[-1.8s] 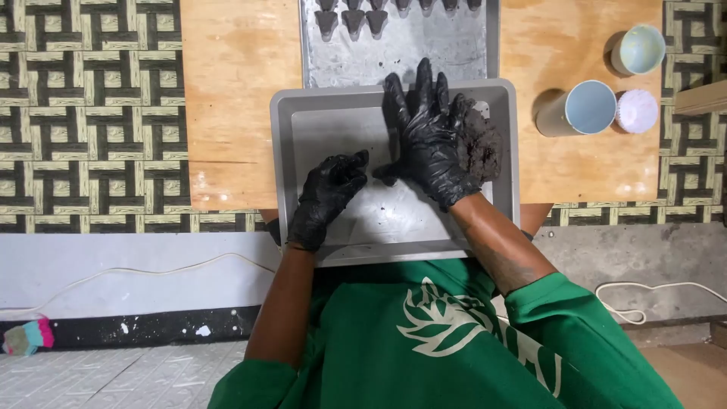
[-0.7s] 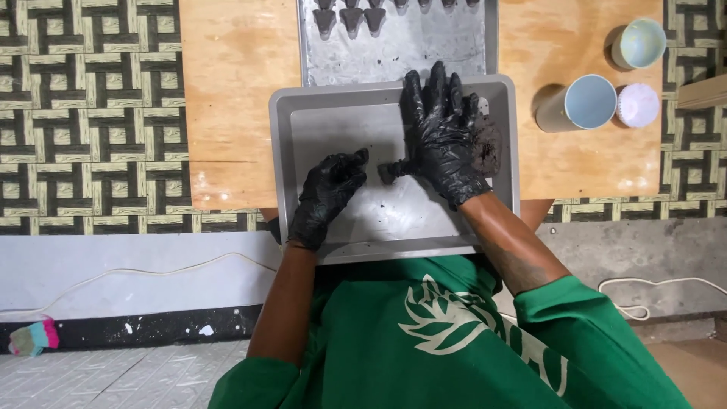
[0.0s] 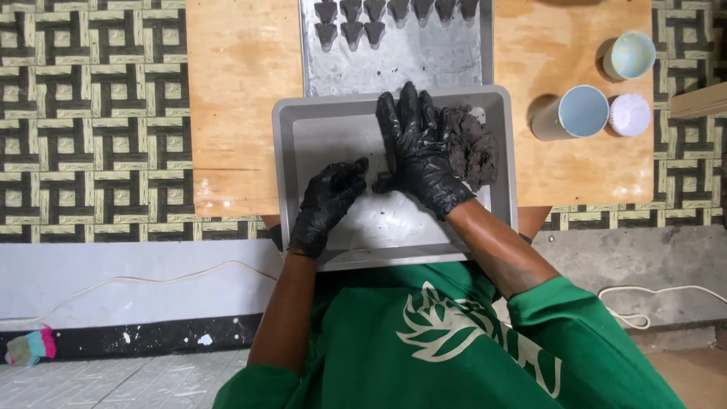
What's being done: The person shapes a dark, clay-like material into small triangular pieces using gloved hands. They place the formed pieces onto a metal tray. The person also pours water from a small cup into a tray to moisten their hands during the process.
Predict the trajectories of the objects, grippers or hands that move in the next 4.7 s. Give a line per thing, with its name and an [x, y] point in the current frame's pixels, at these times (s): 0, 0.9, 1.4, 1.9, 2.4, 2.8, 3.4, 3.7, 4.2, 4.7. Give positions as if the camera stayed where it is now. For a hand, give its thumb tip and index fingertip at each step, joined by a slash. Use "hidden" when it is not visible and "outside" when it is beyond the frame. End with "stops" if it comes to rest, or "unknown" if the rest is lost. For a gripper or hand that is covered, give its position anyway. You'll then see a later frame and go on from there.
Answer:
left hand: [371, 182]/[363, 168] [366, 185]/[360, 171] [371, 180]/[361, 168] [369, 185]/[361, 171] [366, 183]/[362, 169] [372, 196]/[366, 155] [385, 179]/[379, 174] [386, 188]/[378, 171] [380, 188]/[374, 179] [373, 207]/[363, 188]
right hand: [380, 191]/[383, 95] [391, 181]/[404, 80] [392, 190]/[399, 93] [392, 147]/[371, 90] [363, 139]/[357, 76] [368, 164]/[385, 83] [406, 193]/[404, 165] [406, 192]/[405, 166] [389, 188]/[392, 154] [385, 198]/[375, 175]

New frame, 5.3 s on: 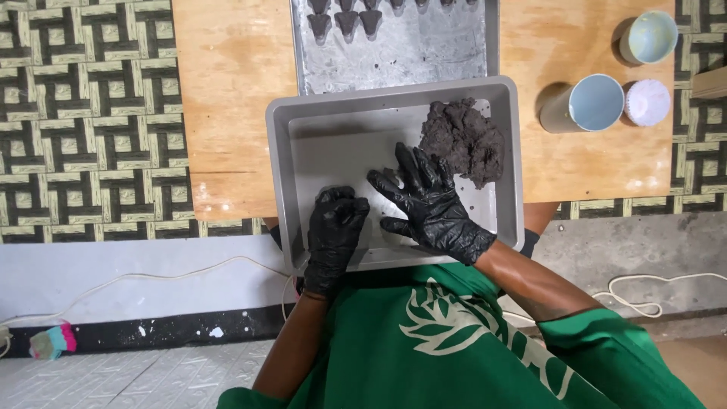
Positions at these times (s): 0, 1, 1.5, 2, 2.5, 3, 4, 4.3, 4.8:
left hand: [367, 201]/[358, 200] [395, 203]/[371, 154] [396, 223]/[358, 157] [387, 241]/[357, 161] [387, 246]/[361, 164] [390, 225]/[367, 146] [389, 186]/[388, 157] [371, 210]/[366, 142] [344, 186]/[357, 153]
right hand: [380, 223]/[371, 176] [385, 217]/[393, 163] [377, 211]/[382, 159] [376, 226]/[368, 177] [373, 211]/[371, 151] [382, 221]/[388, 162] [398, 237]/[382, 196] [399, 233]/[384, 184] [390, 197]/[400, 144]

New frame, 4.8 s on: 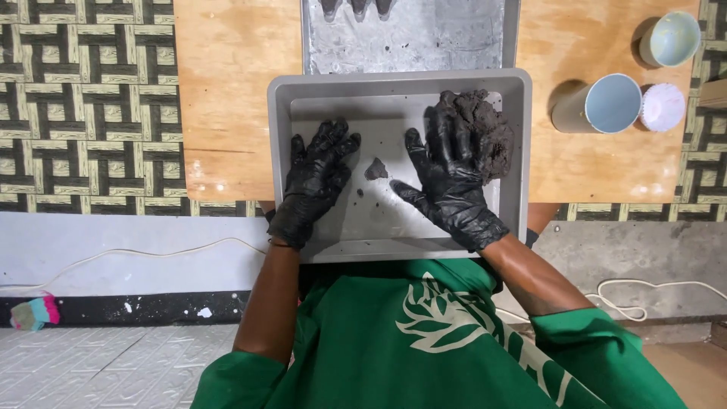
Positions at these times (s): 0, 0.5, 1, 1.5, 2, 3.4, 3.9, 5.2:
small dark triangular clay piece: [376, 170] [370, 171] [366, 170] [365, 169] [371, 167] [376, 168] [376, 166] [391, 154]
left hand: [343, 172]/[359, 138] [368, 188]/[363, 133] [369, 184]/[362, 133] [367, 186]/[361, 133] [374, 179]/[362, 170] [359, 151]/[368, 136] [365, 159]/[370, 149] [399, 159]/[377, 109]
right hand: [390, 186]/[405, 131] [369, 161]/[401, 94] [360, 173]/[370, 103] [352, 154]/[373, 87] [371, 191]/[388, 171] [386, 174]/[389, 170] [391, 175]/[389, 165] [398, 143]/[401, 127]

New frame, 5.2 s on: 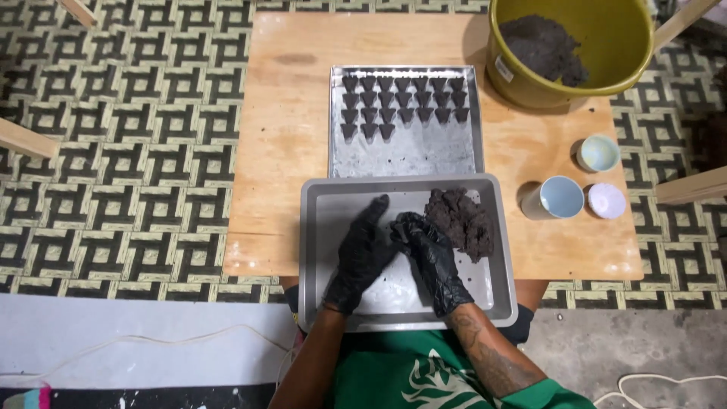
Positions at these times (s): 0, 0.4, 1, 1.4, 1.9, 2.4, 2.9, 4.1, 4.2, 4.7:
small dark triangular clay piece: [396, 233] [404, 233] [404, 226] [414, 232] [410, 233] [411, 235] [410, 234] [409, 236] [410, 235] [404, 230]
left hand: [403, 236]/[385, 199] [412, 247]/[407, 220] [424, 239]/[420, 215] [423, 232]/[422, 213] [432, 231]/[416, 206] [421, 235]/[419, 220] [421, 246]/[417, 225] [417, 252]/[410, 228] [417, 249]/[411, 230] [414, 247]/[407, 220]
right hand: [402, 224]/[403, 214] [408, 228]/[410, 225] [406, 224]/[412, 217] [426, 224]/[427, 220] [414, 223]/[419, 219] [415, 225]/[419, 219] [410, 228]/[415, 225] [407, 232]/[411, 228] [407, 230]/[411, 226] [404, 224]/[406, 222]

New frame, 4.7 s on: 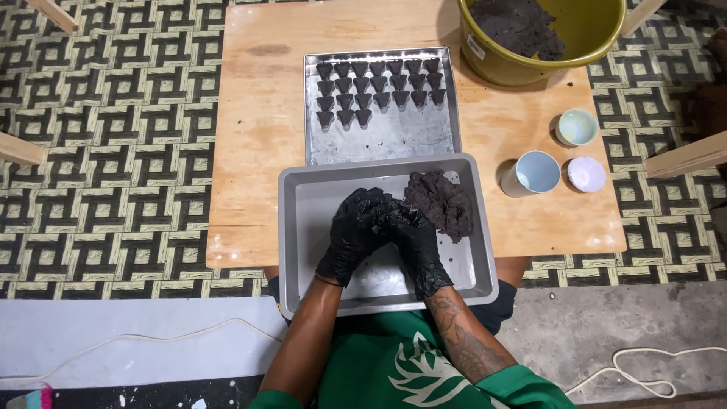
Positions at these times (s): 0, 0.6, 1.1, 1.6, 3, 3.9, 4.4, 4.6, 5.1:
small dark triangular clay piece: [384, 214] [372, 216] [364, 222] [392, 209] [381, 163] [405, 172] [398, 184] stops
left hand: [395, 230]/[387, 204] [380, 227]/[372, 208] [374, 236]/[361, 212] [398, 229]/[386, 205] [392, 165]/[382, 145] [417, 192]/[419, 158] [414, 192]/[412, 170] stops
right hand: [382, 207]/[385, 205] [367, 213]/[368, 205] [364, 213]/[368, 205] [389, 209]/[389, 203] [416, 175]/[409, 174] [421, 169]/[420, 164] [415, 177]/[416, 182] [412, 178]/[411, 187] [401, 191]/[400, 211]

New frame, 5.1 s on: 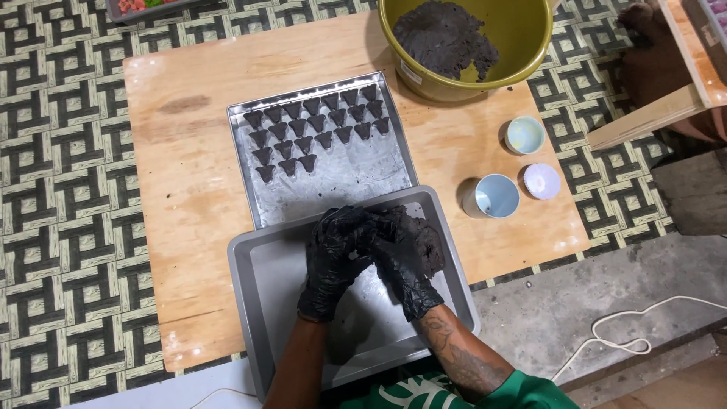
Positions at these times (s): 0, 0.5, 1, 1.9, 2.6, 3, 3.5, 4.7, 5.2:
right hand: [363, 242]/[367, 259] [367, 236]/[368, 233] [374, 257]/[376, 244] [380, 254]/[378, 243] [383, 248]/[379, 252] [381, 239]/[377, 259] [379, 244]/[375, 249] [363, 234]/[369, 234] [364, 240]/[368, 238]

